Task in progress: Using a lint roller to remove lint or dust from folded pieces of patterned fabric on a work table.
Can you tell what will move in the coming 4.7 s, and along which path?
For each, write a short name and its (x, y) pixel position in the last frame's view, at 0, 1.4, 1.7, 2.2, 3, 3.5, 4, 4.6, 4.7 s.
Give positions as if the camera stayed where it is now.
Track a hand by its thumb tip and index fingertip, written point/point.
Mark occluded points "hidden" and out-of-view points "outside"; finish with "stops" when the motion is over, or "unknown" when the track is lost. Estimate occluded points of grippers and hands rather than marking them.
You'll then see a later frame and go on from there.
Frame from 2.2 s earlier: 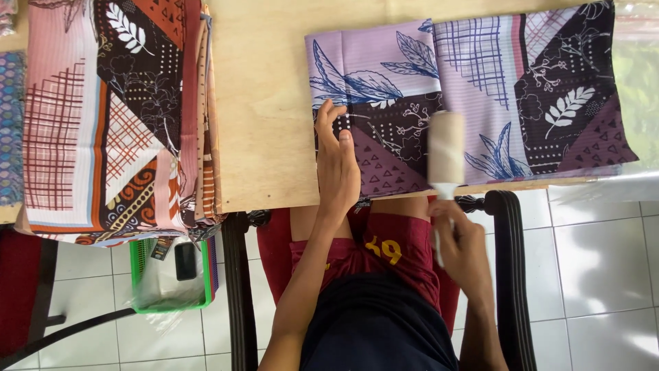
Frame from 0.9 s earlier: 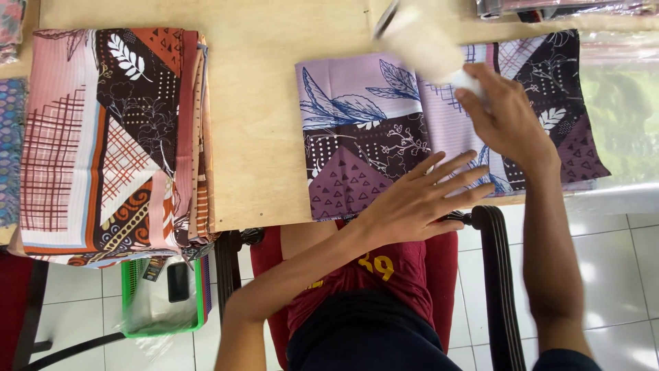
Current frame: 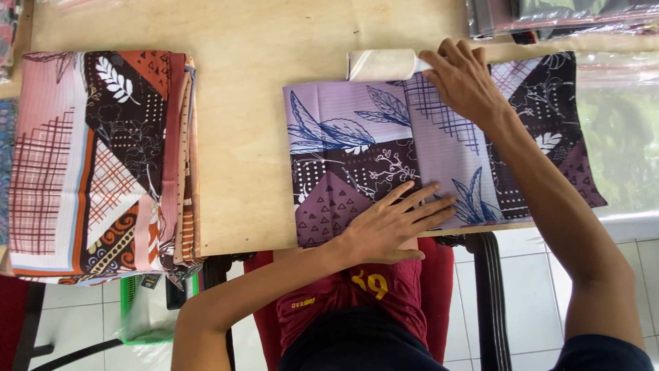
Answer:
white lint roller: (395, 65) (313, 90) (305, 83) (316, 144) (312, 115) (310, 98) (340, 93) (363, 197) (365, 219)
left hand: (427, 261)/(454, 211) (405, 273)/(433, 221) (393, 243)/(410, 212) (336, 90)/(335, 105) (400, 202)/(372, 215) (368, 255)/(398, 224) (352, 218)/(360, 193) (348, 110)/(358, 108) (349, 112)/(358, 108)
right hand: (424, 73)/(423, 56) (347, 95)/(338, 79) (339, 88)/(339, 77) (355, 145)/(340, 128) (384, 189)/(388, 197) (342, 99)/(333, 91) (376, 101)/(374, 90) (405, 201)/(390, 186) (409, 219)/(393, 208)

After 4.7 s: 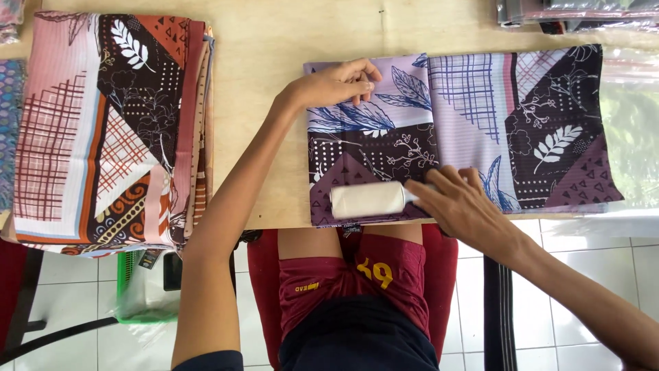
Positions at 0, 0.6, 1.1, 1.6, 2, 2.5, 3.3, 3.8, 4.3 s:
white lint roller: (380, 199) (392, 181) (396, 200) (448, 198) (430, 152) (414, 50) (389, 57) (374, 88) (407, 84)
left hand: (371, 88)/(380, 86) (371, 96)/(380, 86) (375, 102)/(382, 91) (405, 103)/(410, 80) (428, 247)/(468, 213) (418, 248)/(476, 218) (430, 260)/(473, 216) (365, 75)/(350, 42) (374, 100)/(353, 60)
right hand: (425, 200)/(409, 189) (432, 192)/(421, 177) (438, 213)/(428, 194) (489, 212)/(481, 193) (465, 157)/(460, 143) (442, 53)/(438, 44) (420, 69)/(419, 61) (393, 140)/(381, 142) (409, 134)/(399, 137)

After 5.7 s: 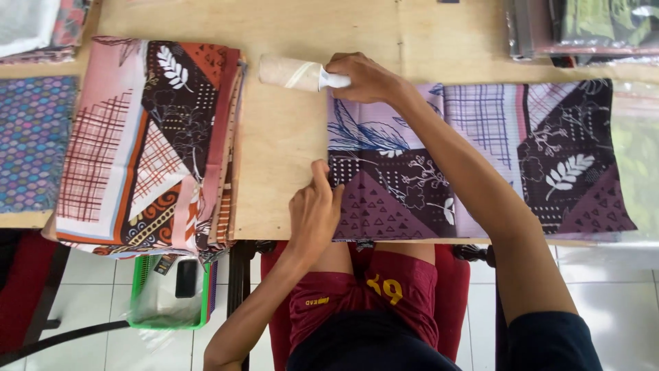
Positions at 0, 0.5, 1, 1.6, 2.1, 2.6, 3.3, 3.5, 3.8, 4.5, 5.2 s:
white lint roller: (301, 75) (281, 52) (357, 35) (458, 220) (557, 221) (515, 219) (475, 135) (461, 131) (478, 134) (464, 116) (463, 112)
folded purple patterned fabric: (476, 161) (460, 164) (493, 182) (473, 165) stops
left hand: (339, 185)/(331, 174) (321, 184)/(311, 174) (362, 182)/(340, 172) (442, 196)/(447, 167) (447, 198)/(448, 164) (446, 195)/(449, 160) (438, 134)/(442, 96) (438, 136)/(436, 101) (440, 136)/(440, 101) stops
right hand: (336, 92)/(335, 85) (317, 85)/(320, 79) (363, 70)/(362, 50) (461, 266)/(454, 258) (533, 267)/(526, 260) (504, 265)/(495, 263) (473, 188)/(466, 175) (456, 185)/(449, 174) (472, 178)/(461, 176) (462, 156)/(452, 157) (462, 153)/(449, 152)

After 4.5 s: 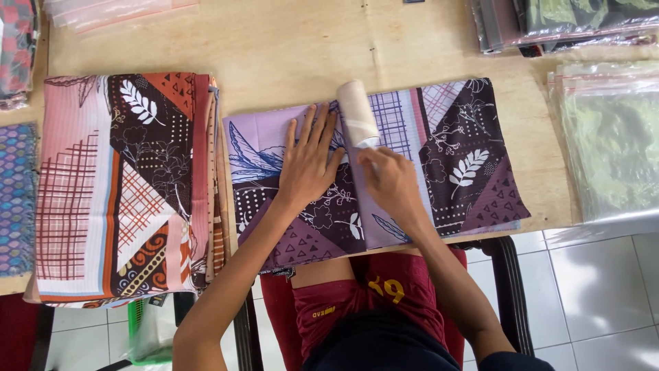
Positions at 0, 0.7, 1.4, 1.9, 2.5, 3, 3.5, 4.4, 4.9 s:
white lint roller: (360, 125) (357, 122) (358, 118) (438, 106) (397, 192) (381, 217) (461, 206) (448, 212) (444, 218)
left hand: (343, 148)/(336, 114) (345, 148)/(337, 114) (346, 148)/(339, 115) (345, 149)/(338, 113) (361, 209)/(352, 171) stops
right hand: (367, 163)/(356, 166) (364, 161)/(351, 162) (365, 159)/(353, 159) (433, 140)/(422, 143) (401, 235)/(388, 234) (385, 262)/(377, 263) (451, 249)/(437, 246) (437, 260)/(426, 256) (437, 260)/(429, 254)

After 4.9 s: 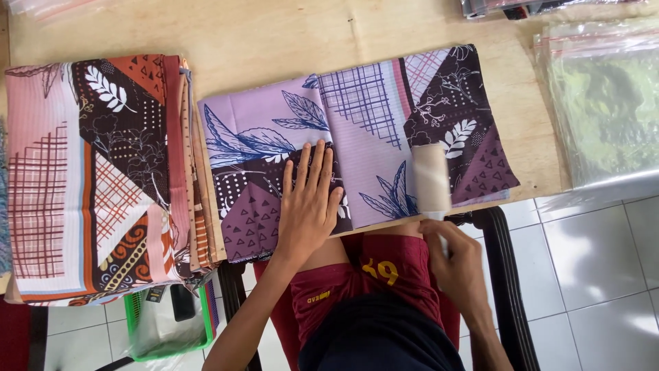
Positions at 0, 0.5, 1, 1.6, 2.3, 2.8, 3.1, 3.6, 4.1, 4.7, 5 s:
white lint roller: (431, 192) (361, 148) (389, 135) (343, 103) (415, 83) (376, 85) (415, 76) (365, 90) (367, 91) (416, 77) (340, 102)
left hand: (341, 186)/(330, 149) (329, 158)/(321, 121) (334, 160)/(323, 125) (330, 122)/(321, 89) (329, 119)/(321, 87) (330, 119)/(319, 86) (329, 119)/(318, 85) (329, 118)/(317, 84) (322, 114)/(316, 83) stops
right hand: (427, 236)/(418, 230) (367, 194)/(355, 190) (393, 177)/(400, 167) (349, 148)/(348, 143) (413, 121)/(408, 125) (376, 126)/(381, 113) (407, 116)/(415, 110) (369, 131)/(377, 119) (370, 138)/(376, 123) (413, 115)/(421, 105) (349, 143)/(354, 131)

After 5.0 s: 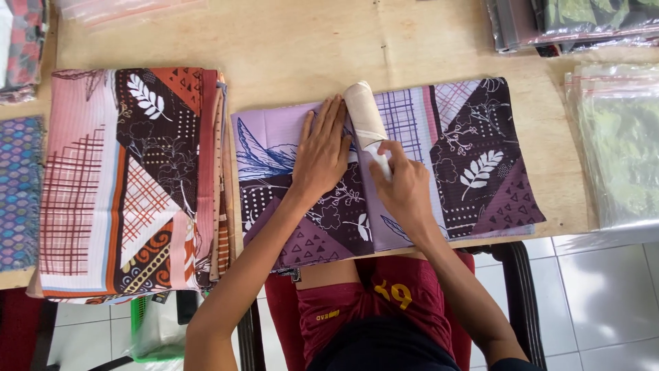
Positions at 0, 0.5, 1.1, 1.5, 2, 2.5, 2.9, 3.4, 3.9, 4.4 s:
white lint roller: (369, 126) (446, 108) (443, 110) (371, 123) (471, 111) (388, 228) (468, 215) (411, 220) (449, 199) (376, 158)
left hand: (350, 136)/(347, 103) (350, 136)/(346, 104) (350, 136)/(347, 103) (350, 136)/(347, 104) (351, 136)/(346, 104) (370, 225)/(360, 187) (367, 224)/(362, 187) (367, 224)/(362, 187) (366, 216)/(353, 173) (351, 150)/(345, 117)
right hand: (374, 165)/(381, 154) (441, 146)/(446, 135) (438, 144)/(442, 137) (377, 162)/(381, 151) (461, 150)/(467, 141) (391, 266)/(400, 262) (455, 248)/(470, 260) (416, 259)/(421, 261) (444, 239)/(450, 248) (381, 198)/(384, 195)

